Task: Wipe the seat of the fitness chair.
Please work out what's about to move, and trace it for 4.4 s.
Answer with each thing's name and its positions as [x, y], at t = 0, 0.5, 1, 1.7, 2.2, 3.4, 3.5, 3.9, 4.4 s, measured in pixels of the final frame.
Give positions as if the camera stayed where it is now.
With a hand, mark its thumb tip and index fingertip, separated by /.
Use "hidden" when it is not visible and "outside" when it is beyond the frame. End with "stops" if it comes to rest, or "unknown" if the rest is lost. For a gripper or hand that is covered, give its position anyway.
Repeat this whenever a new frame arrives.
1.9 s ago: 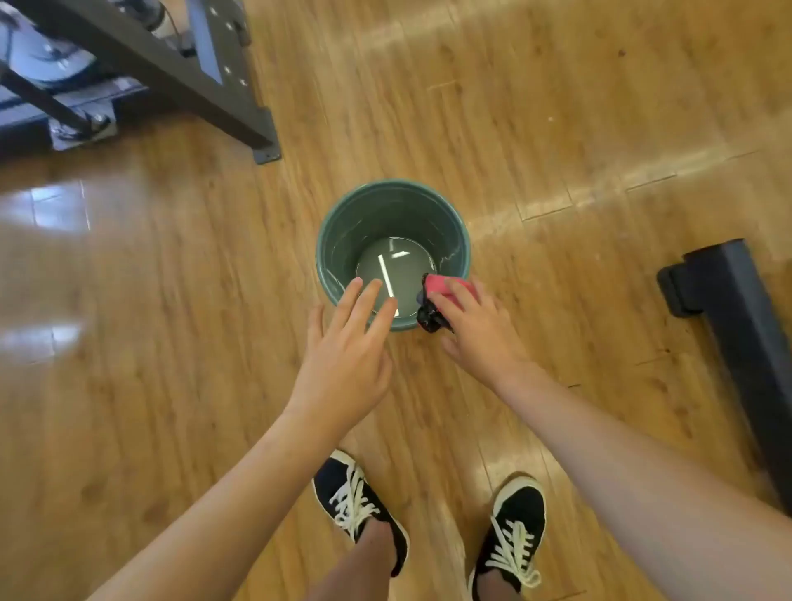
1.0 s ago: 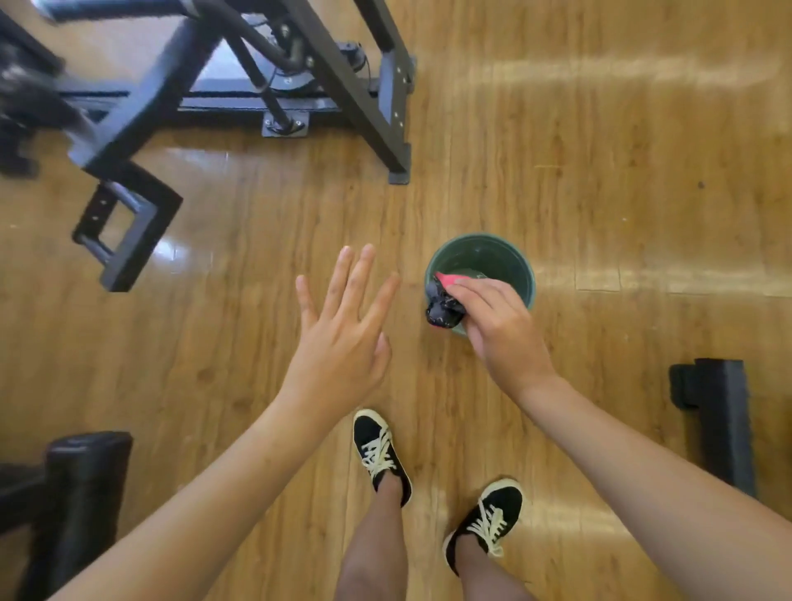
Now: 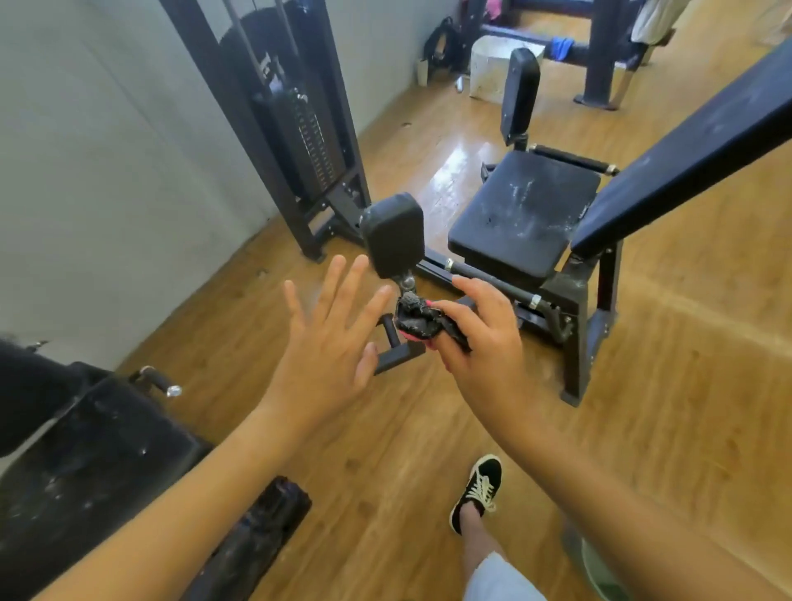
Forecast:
pink and black rag: [427, 322] [379, 173] [340, 111] [321, 77] [353, 69] [533, 144] [544, 152] [552, 168] [559, 178]
left hand: [369, 343]/[377, 284] [331, 178]/[331, 128] [294, 101]/[305, 58] [301, 62]/[319, 29] [342, 60]/[361, 28] [539, 119]/[567, 115] [546, 131]/[574, 128] [554, 153]/[574, 155] [547, 181]/[563, 187]
right hand: [435, 328]/[439, 301] [386, 171]/[388, 164] [340, 115]/[348, 104] [320, 69]/[333, 75] [355, 65]/[361, 66] [537, 149]/[533, 144] [546, 156]/[545, 152] [551, 172]/[550, 175] [538, 198]/[552, 210]

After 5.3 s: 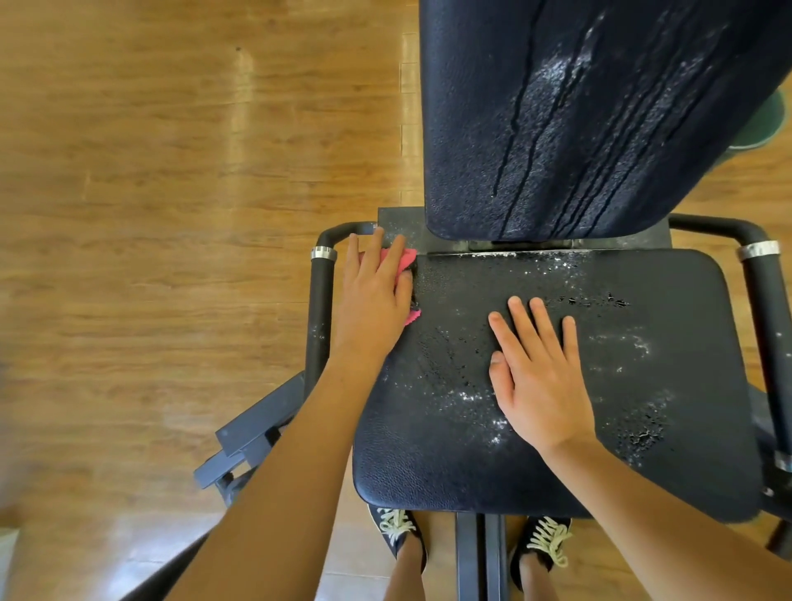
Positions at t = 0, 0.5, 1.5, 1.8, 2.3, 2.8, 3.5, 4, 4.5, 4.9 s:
pink and black rag: [396, 279] [384, 282] [376, 321] [366, 318] [368, 336] [366, 357] [370, 373] [368, 451] [372, 448] [370, 358]
left hand: [401, 269]/[396, 240] [383, 277]/[375, 241] [374, 319]/[368, 278] [368, 323]/[364, 281] [370, 342]/[370, 298] [377, 354]/[368, 316] [387, 356]/[379, 326] [384, 439]/[376, 403] [387, 431]/[380, 394] [388, 346]/[379, 315]

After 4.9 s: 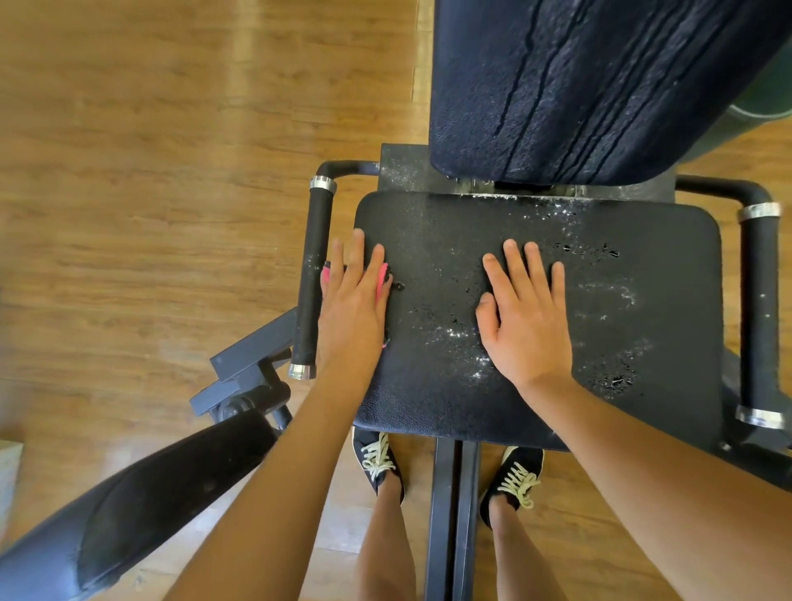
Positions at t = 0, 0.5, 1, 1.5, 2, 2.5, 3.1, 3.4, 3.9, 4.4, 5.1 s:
pink and black rag: [364, 291] [389, 224] [387, 235] [388, 235] [388, 266] [380, 303] [378, 301] [374, 351] [375, 361] [376, 356] [402, 223]
left hand: [382, 280]/[376, 249] [418, 193]/[389, 161] [395, 204]/[385, 184] [395, 202]/[378, 174] [399, 236]/[377, 200] [391, 287]/[368, 253] [389, 288]/[370, 253] [388, 340]/[371, 307] [384, 354]/[367, 313] [395, 348]/[378, 314] [416, 187]/[391, 157]

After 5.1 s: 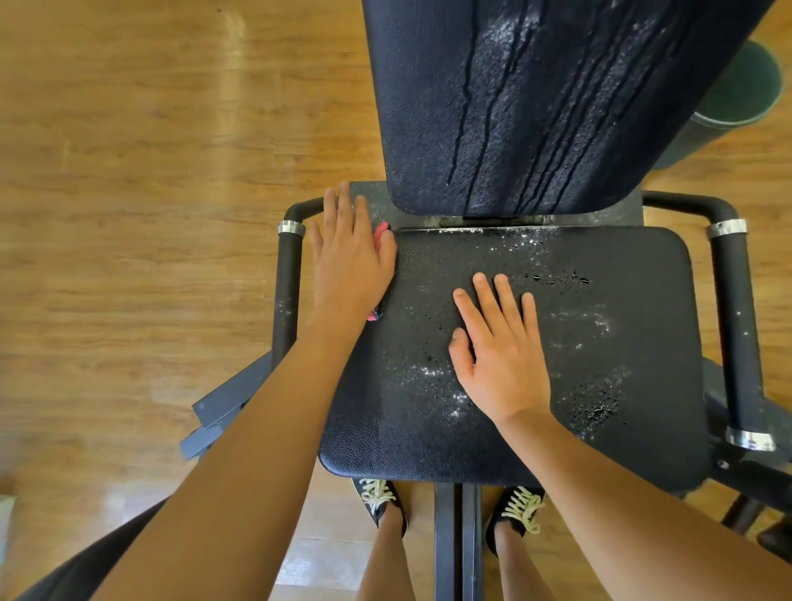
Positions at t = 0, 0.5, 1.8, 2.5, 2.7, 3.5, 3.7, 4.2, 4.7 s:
pink and black rag: [370, 261] [373, 254] [368, 272] [367, 293] [368, 347] [373, 414] [374, 402] [376, 373] [375, 305]
left hand: [380, 226]/[355, 198] [381, 241]/[363, 214] [387, 261]/[364, 228] [387, 284]/[364, 248] [389, 336]/[366, 298] [391, 402]/[374, 361] [396, 375]/[378, 334] [400, 370]/[393, 330] [390, 292]/[359, 265]

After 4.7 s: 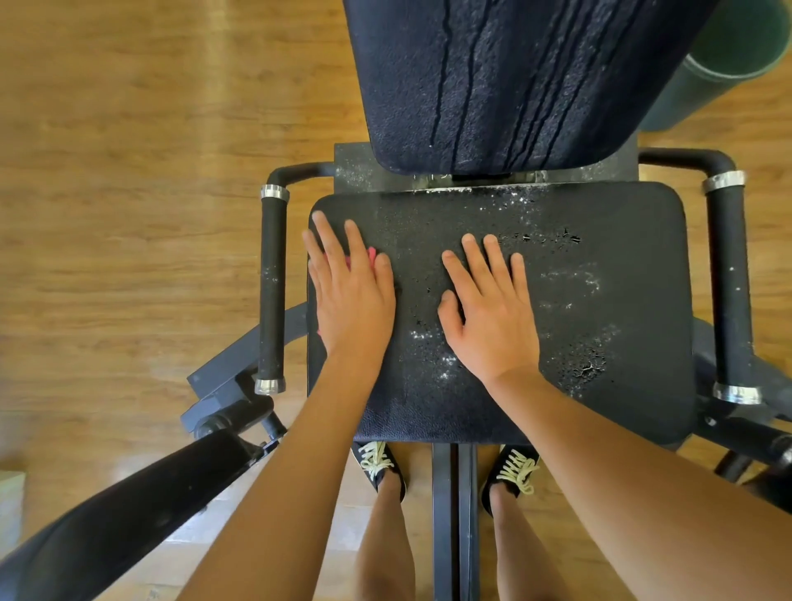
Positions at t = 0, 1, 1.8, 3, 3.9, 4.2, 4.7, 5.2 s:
pink and black rag: [363, 270] [364, 254] [371, 295] [371, 328] [381, 398] [384, 406] [383, 376] [393, 239]
left hand: [377, 257]/[346, 230] [398, 240]/[382, 205] [406, 275]/[392, 235] [403, 313]/[387, 272] [412, 373]/[400, 331] [414, 384]/[399, 342] [409, 347]/[384, 311] [411, 199]/[381, 175]
right hand: [455, 287]/[455, 248] [455, 287]/[456, 250] [456, 287]/[456, 248] [455, 286]/[455, 248] [455, 287]/[455, 250] [453, 287]/[451, 251] [546, 296]/[547, 258] [545, 296]/[546, 258]

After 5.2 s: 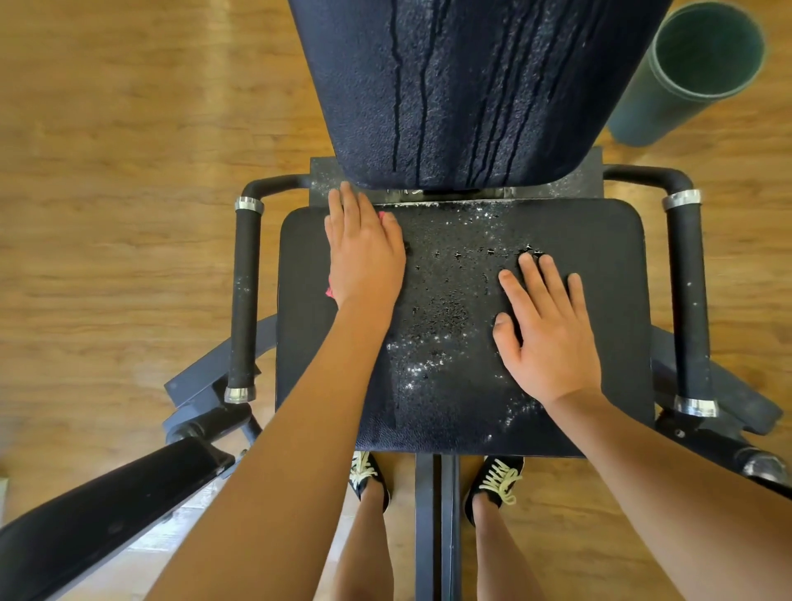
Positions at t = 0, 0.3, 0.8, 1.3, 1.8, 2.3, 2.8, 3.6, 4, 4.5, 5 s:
pink and black rag: [363, 252] [357, 264] [356, 274] [362, 315] [364, 286] [368, 345] [365, 332] [369, 306] [394, 273] [391, 235] [391, 222]
left hand: [379, 213]/[351, 189] [391, 220]/[377, 200] [394, 235]/[373, 202] [398, 289]/[380, 251] [398, 259]/[382, 221] [406, 327]/[390, 287] [400, 311]/[383, 271] [409, 269]/[390, 231] [406, 269]/[375, 228] [410, 243]/[372, 212] [410, 232]/[406, 205]

